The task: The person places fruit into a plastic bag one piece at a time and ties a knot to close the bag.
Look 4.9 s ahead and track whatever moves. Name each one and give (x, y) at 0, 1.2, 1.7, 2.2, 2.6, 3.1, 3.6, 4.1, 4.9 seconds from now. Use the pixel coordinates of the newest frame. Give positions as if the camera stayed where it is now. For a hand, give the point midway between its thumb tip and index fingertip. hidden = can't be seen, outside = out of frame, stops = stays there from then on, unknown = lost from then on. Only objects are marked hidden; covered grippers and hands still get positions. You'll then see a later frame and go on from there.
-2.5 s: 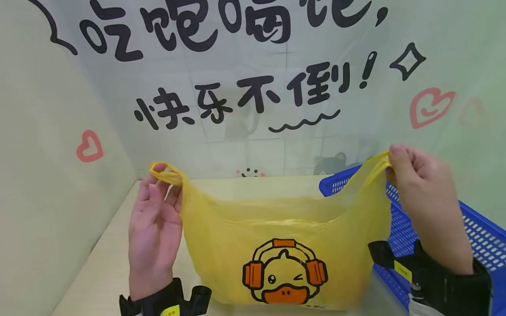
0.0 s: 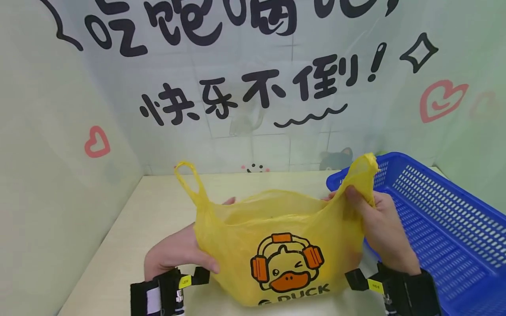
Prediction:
yellow plastic bag with duck print: (280, 248) (299, 253) (292, 251) (292, 257) stops
left hand: (231, 231) (243, 202) (279, 207) (293, 204) (290, 205) (291, 206) (291, 204) (287, 208) (284, 202)
right hand: (333, 188) (339, 189) (299, 188) (283, 198) (283, 201) (288, 202) (286, 205) (284, 202) (286, 208)

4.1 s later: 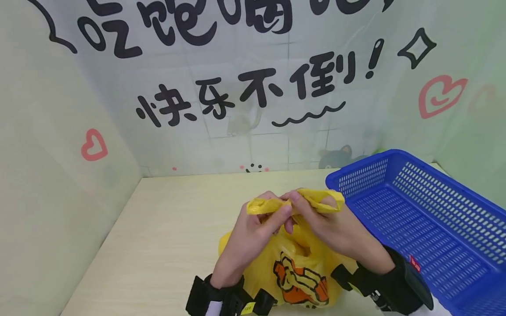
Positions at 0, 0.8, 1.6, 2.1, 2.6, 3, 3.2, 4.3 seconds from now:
left hand: (285, 208) (282, 202) (280, 203) (277, 201) (284, 211) (282, 212) (283, 213) (277, 209)
right hand: (282, 202) (284, 208) (281, 198) (284, 199) (287, 205) (287, 211) (287, 221) (288, 214)

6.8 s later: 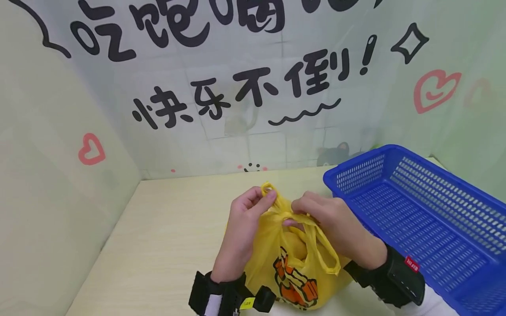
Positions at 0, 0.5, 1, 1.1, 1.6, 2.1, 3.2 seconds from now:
yellow plastic bag with duck print: (293, 258) (292, 255) (291, 252) (291, 251) (292, 247) (287, 248) (284, 245)
left hand: (271, 196) (257, 194) (251, 194) (251, 192) (246, 187) (239, 191) (223, 196)
right hand: (284, 218) (296, 212) (312, 205) (314, 206) (324, 210) (331, 216) (335, 239)

